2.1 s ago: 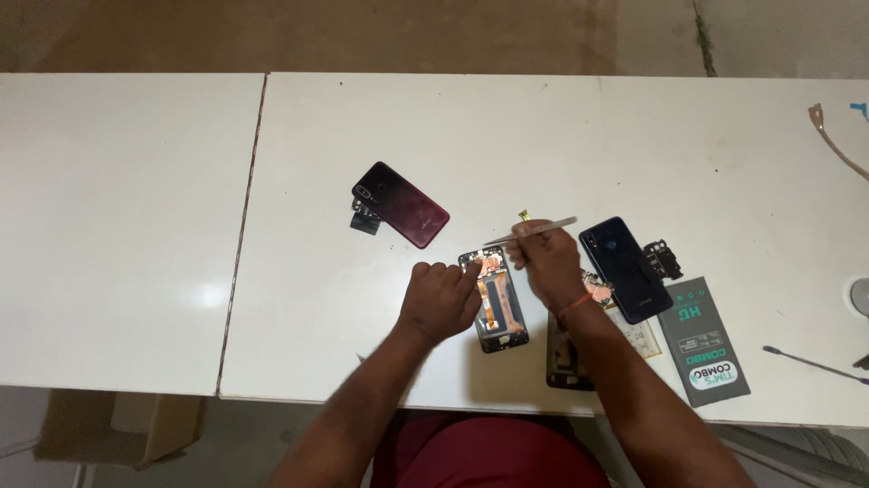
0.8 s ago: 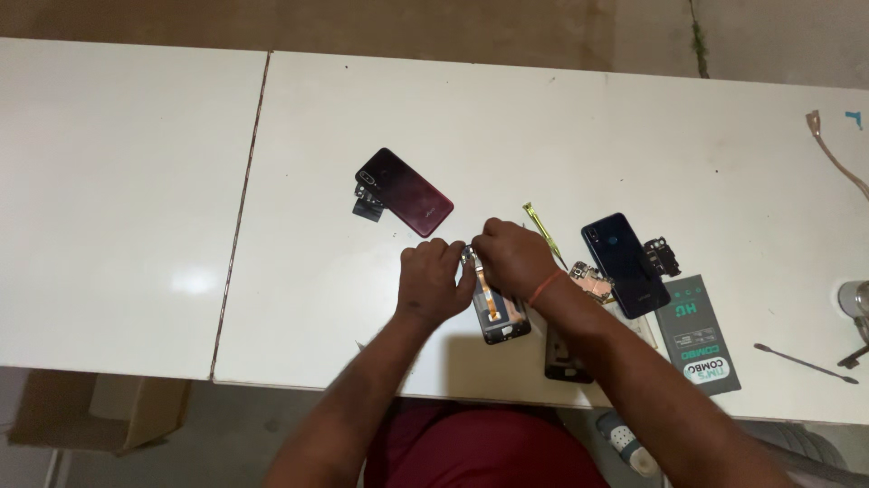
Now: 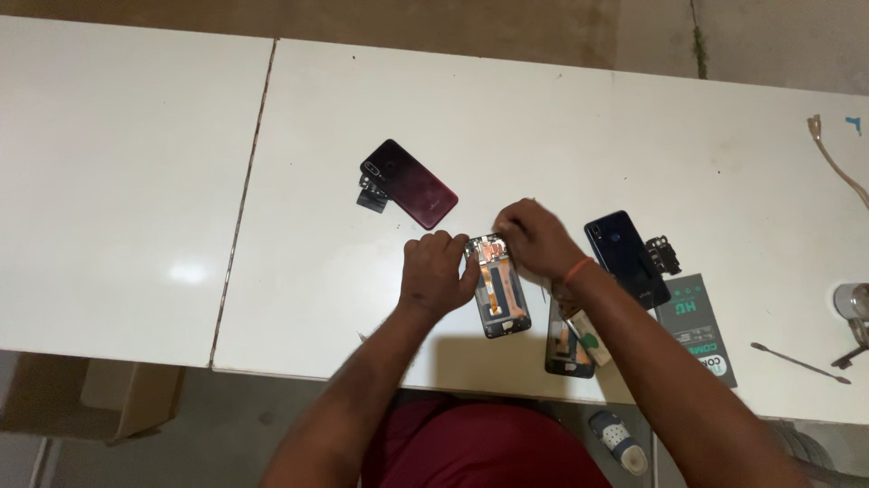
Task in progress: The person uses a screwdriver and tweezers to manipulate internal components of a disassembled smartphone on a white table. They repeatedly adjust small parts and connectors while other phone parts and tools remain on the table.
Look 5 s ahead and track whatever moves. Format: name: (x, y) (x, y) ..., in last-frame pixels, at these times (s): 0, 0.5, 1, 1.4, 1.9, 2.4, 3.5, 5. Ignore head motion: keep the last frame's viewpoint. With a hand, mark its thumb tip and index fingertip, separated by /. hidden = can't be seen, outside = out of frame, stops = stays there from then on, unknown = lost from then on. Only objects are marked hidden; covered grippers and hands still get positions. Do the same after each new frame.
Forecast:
silver tweezers: hidden (535, 251) (538, 227) (532, 246) (527, 257) stops
right hand: (501, 224)/(501, 224) (535, 270)/(549, 276) (521, 240)/(526, 223) (505, 247)/(507, 239) stops

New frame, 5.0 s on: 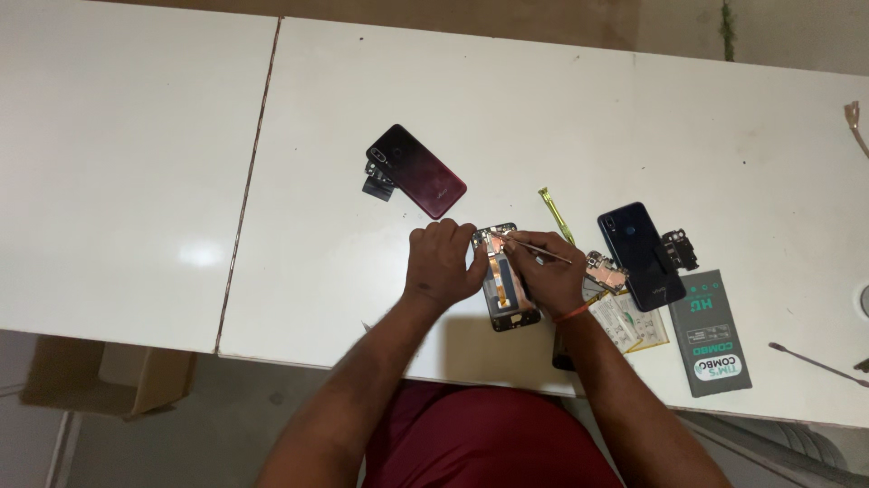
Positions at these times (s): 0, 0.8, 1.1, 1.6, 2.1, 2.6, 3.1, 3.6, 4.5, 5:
silver tweezers: (534, 248) (533, 248) (533, 248) (532, 248) (560, 234) (560, 233) (538, 247) stops
yellow-green screwdriver: (559, 220) (559, 220) (559, 220) (559, 220) (559, 220) (559, 220) (559, 218) (561, 201) (544, 212) (519, 219)
left hand: (483, 248)/(472, 233) (482, 250)/(480, 228) (483, 248)/(478, 227) (482, 256)/(487, 232) (481, 257)/(487, 234) stops
right hand: (510, 244)/(513, 236) (510, 244)/(514, 237) (510, 244)/(515, 237) (510, 246)/(514, 237) (535, 236)/(541, 225) (546, 238)/(557, 234) (550, 231)/(563, 223) (564, 217)/(564, 215) (534, 218)/(573, 180) (516, 228)/(533, 188)

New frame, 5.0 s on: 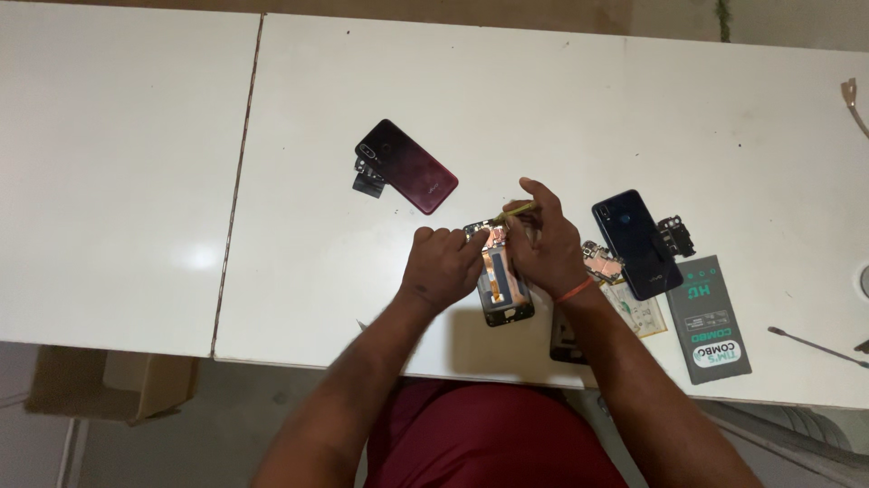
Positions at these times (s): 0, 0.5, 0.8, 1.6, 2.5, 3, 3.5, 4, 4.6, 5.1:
opened phone frame with copper-covered circuit board: (500, 271) (500, 271) (499, 271) (499, 271) (500, 269) (500, 268) (500, 269) (486, 279) stops
yellow-green screwdriver: (513, 213) (516, 212) (512, 212) (509, 214) (506, 213) (535, 212) (538, 252) (538, 230) (535, 218) (529, 220)
left hand: (481, 256)/(485, 234) (478, 254)/(484, 233) (478, 255)/(483, 234) (479, 257)/(484, 237) (477, 255)/(483, 233) (476, 247)/(476, 228) (461, 230)/(449, 225) (476, 242)/(453, 242) (481, 243)/(458, 252) (483, 240)/(459, 251)
right hand: (511, 221)/(527, 180) (511, 221)/(529, 181) (507, 221)/(523, 180) (504, 226)/(521, 187) (500, 223)/(515, 184) (528, 217)/(552, 177) (521, 255)/(521, 256) (521, 232)/(524, 257) (535, 218)/(530, 215) (528, 216)/(521, 219)

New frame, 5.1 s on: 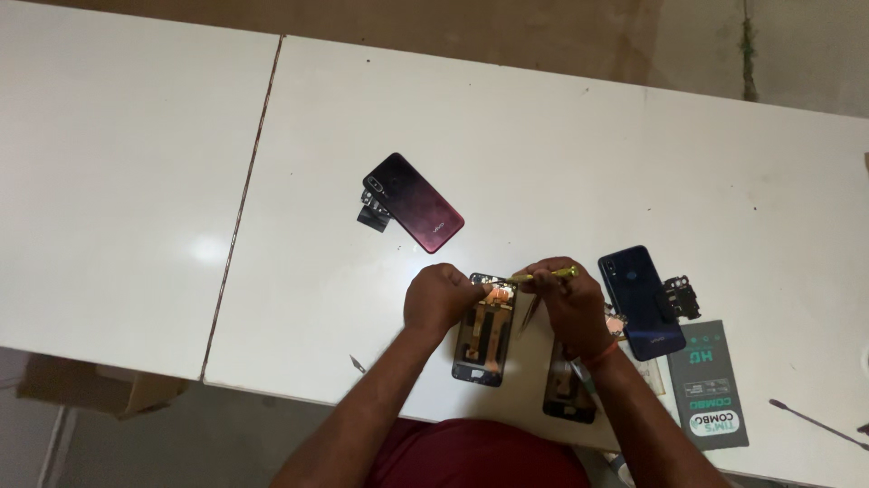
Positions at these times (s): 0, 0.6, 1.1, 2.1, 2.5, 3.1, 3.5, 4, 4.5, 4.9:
yellow-green screwdriver: (539, 277) (541, 274) (540, 275) (498, 268) (486, 271) (497, 280) (515, 253) (509, 251) stops
right hand: (538, 272)/(531, 273) (541, 270)/(535, 270) (540, 271)/(534, 271) (497, 277)/(498, 273) (495, 274)/(497, 268) (504, 284)/(495, 273) (505, 264)/(507, 259) (501, 263)/(512, 264) stops

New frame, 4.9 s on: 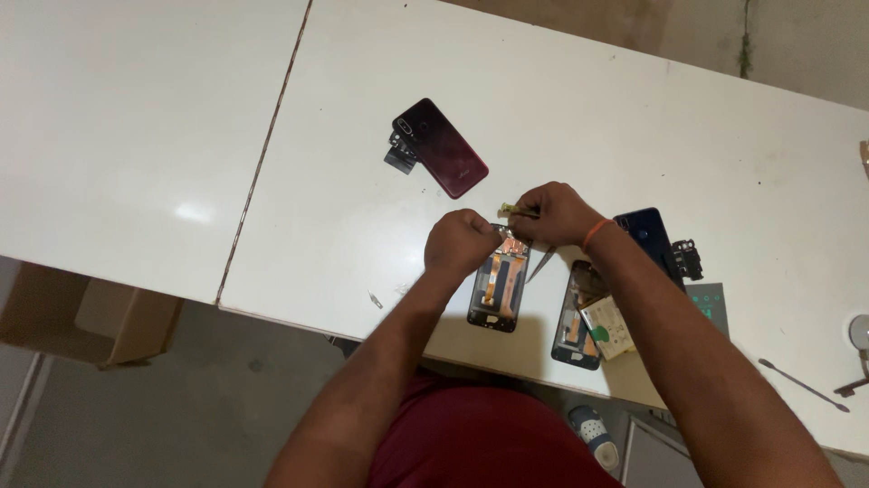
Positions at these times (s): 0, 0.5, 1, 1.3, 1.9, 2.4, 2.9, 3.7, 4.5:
yellow-green screwdriver: (520, 211) (522, 211) (523, 212) (523, 212) (525, 212) (522, 214) (521, 219) (525, 220) (544, 223)
right hand: (512, 224)/(521, 225) (513, 224)/(522, 227) (514, 226)/(522, 230) (514, 226)/(523, 229) (513, 229)/(527, 231) (513, 230)/(523, 231) (513, 236)/(529, 237) (513, 239)/(527, 237) (533, 232)/(534, 224)

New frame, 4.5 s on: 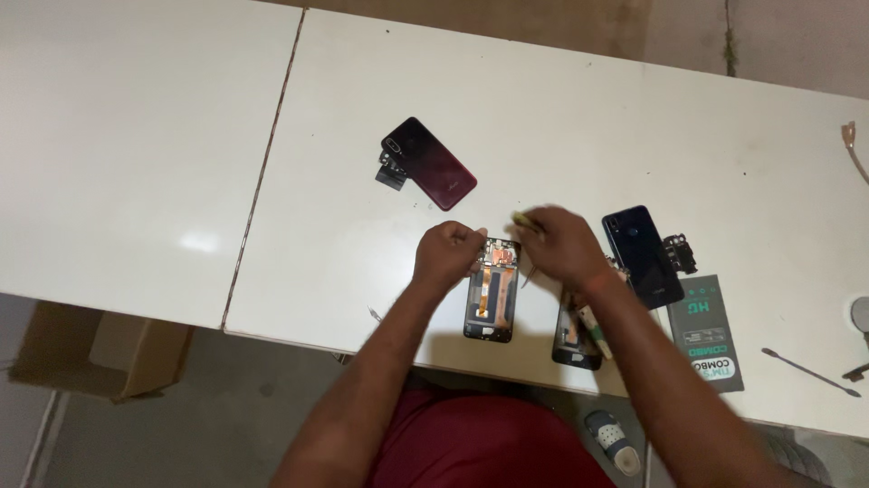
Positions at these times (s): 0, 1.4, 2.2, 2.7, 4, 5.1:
opened phone frame with copper-covered circuit board: (493, 290) (502, 300) (525, 270) (542, 266) (502, 294) (504, 295)
yellow-green screwdriver: (528, 224) (574, 272) stops
left hand: (485, 231)/(477, 244) (498, 298)/(502, 297) (464, 274)/(482, 291) (469, 272)/(484, 290) (491, 283)/(485, 286) (489, 283)/(486, 288)
right hand: (520, 233)/(522, 225) (506, 319)/(530, 321) (533, 298)/(527, 276) (552, 293)/(552, 272) (527, 303)/(509, 302) (522, 303)/(518, 294)

